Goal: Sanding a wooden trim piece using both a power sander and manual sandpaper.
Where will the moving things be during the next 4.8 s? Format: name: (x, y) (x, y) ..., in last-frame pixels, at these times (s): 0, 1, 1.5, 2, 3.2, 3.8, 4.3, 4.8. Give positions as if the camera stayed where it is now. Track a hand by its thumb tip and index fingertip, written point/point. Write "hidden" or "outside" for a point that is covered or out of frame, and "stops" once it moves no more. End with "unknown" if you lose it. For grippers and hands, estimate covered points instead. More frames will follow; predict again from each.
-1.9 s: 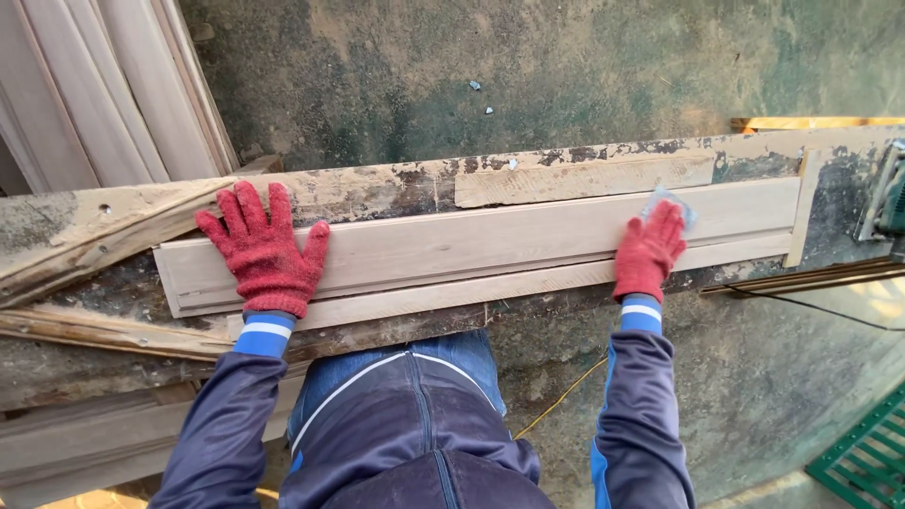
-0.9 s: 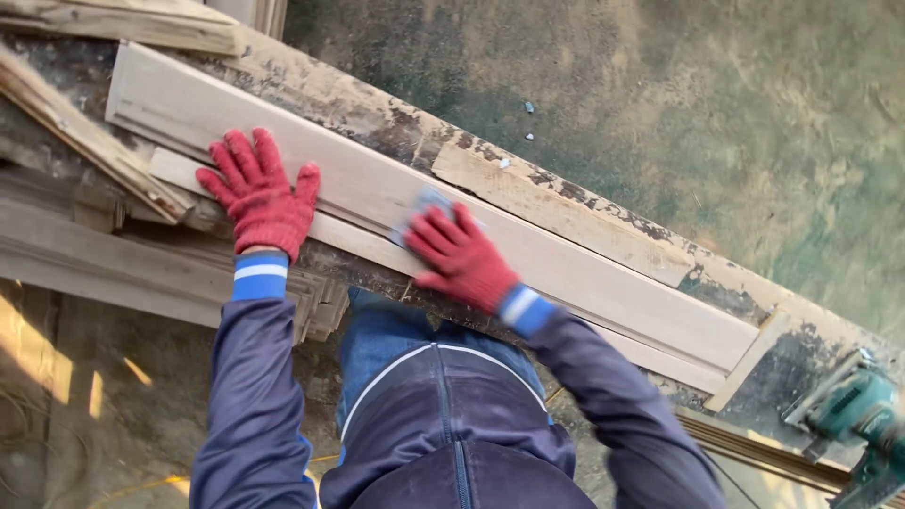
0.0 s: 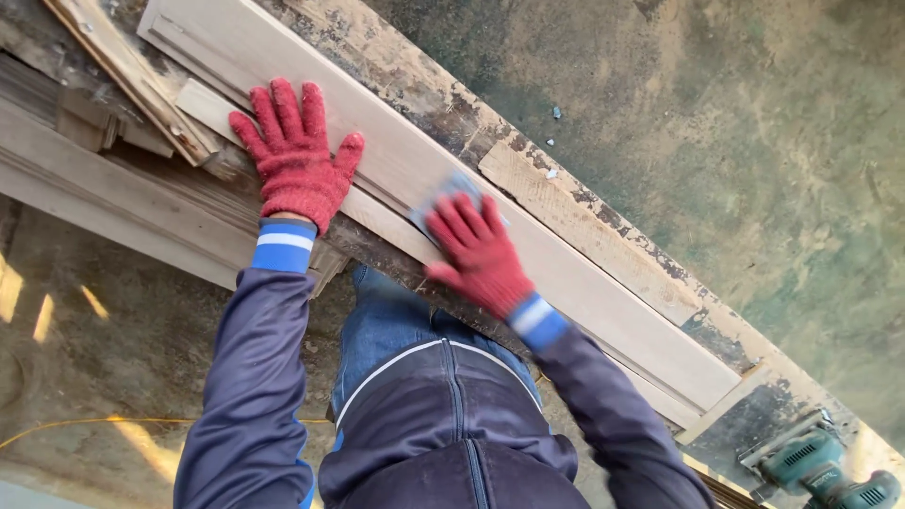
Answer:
blue-grey sandpaper piece: (451, 206) (684, 350) (654, 355) (671, 333) (732, 385) (506, 235) (374, 155) (235, 51)
left hand: (357, 140)/(308, 85) (364, 140)/(314, 85) (420, 201)/(372, 155) (431, 218)/(371, 158) (427, 217)/(367, 159) (412, 221)/(357, 164) (183, 81)/(135, 40) (154, 70)/(104, 24)
right hand: (428, 277)/(433, 217) (625, 351)/(672, 327) (607, 372)/(637, 341) (620, 349)/(663, 326) (689, 384)/(721, 366) (467, 295)/(485, 247) (339, 223)/(354, 169) (195, 128)/(223, 72)

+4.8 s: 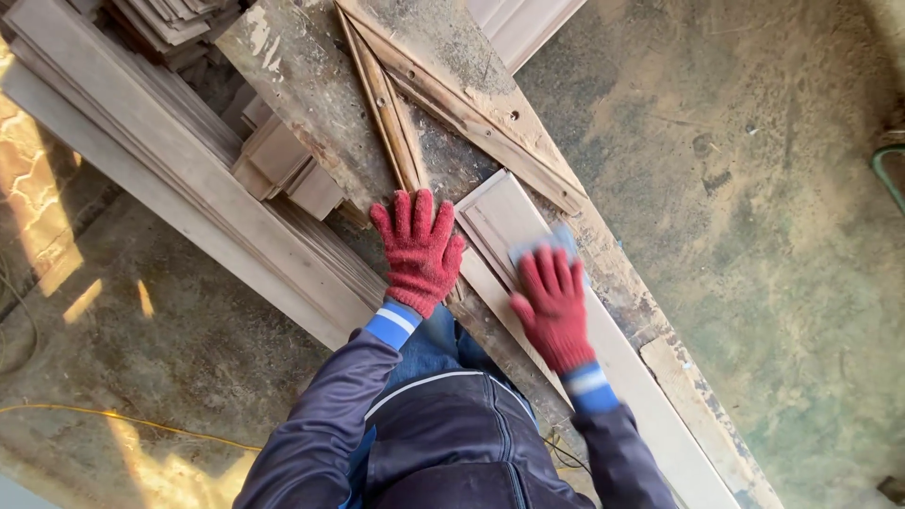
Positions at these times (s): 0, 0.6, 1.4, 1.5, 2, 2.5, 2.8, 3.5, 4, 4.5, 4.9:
blue-grey sandpaper piece: (544, 254) (498, 219) (593, 340) (563, 301) (549, 302) (517, 271) (517, 271) (517, 277) (521, 291) (486, 256) (500, 271)
right hand: (507, 308)/(523, 260) (464, 281)/(478, 230) (550, 375)/(567, 338) (520, 344)/(537, 303) (509, 345)/(522, 301) (514, 293)/(537, 256) (506, 286)/(525, 246) (515, 286)/(561, 284) (526, 292)/(529, 276) (474, 246)/(495, 254) (498, 257)/(509, 262)

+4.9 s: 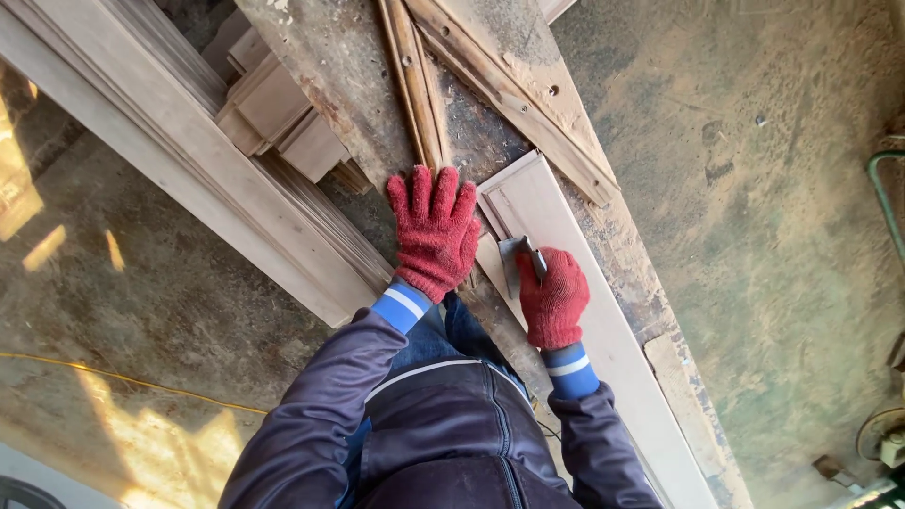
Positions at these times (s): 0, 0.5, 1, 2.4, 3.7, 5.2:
blue-grey sandpaper piece: (520, 263) (549, 307) (514, 251) (571, 343) (627, 424) (565, 284)
left hand: (476, 218)/(471, 185) (480, 221)/(473, 184) (480, 225)/(473, 189) (477, 218)/(464, 180) (613, 311)/(603, 258) (540, 310)/(549, 285)
right hand: (519, 248)/(530, 254) (543, 297)/(556, 302) (512, 253)/(530, 258) (569, 341)/(586, 349) (625, 423)/(636, 427) (561, 278)/(586, 254)

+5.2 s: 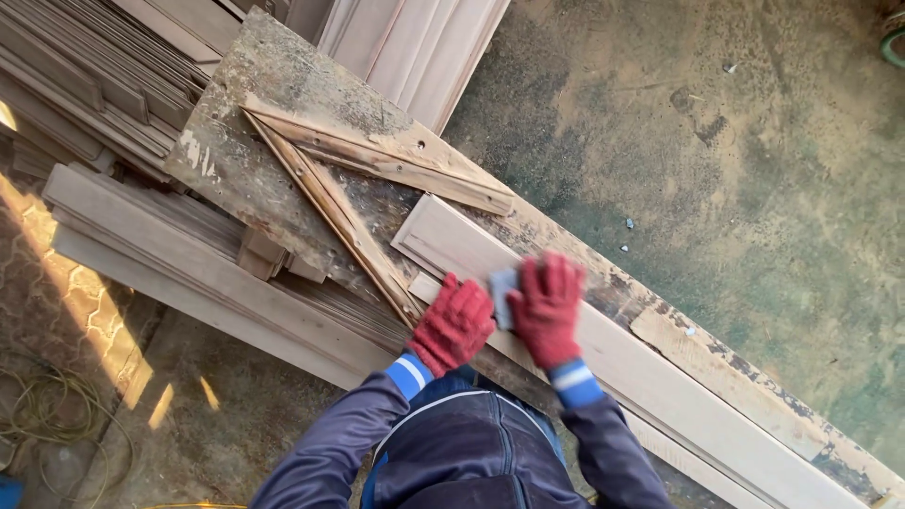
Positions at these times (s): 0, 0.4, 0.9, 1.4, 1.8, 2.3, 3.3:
blue-grey sandpaper piece: (513, 294) (467, 250) (410, 230) (393, 227) (401, 210) (442, 240) (539, 304)
left hand: (499, 325)/(492, 299) (499, 323)/(494, 315) (489, 337)/(486, 328) (459, 304)/(460, 289) (463, 300)/(467, 278) (480, 320)/(486, 311) (393, 217)/(391, 208)
right hand: (507, 290)/(526, 260) (450, 270)/(459, 238) (411, 262)/(421, 225) (378, 263)/(403, 221) (410, 234)/(382, 215) (454, 265)/(431, 240) (509, 330)/(508, 307)

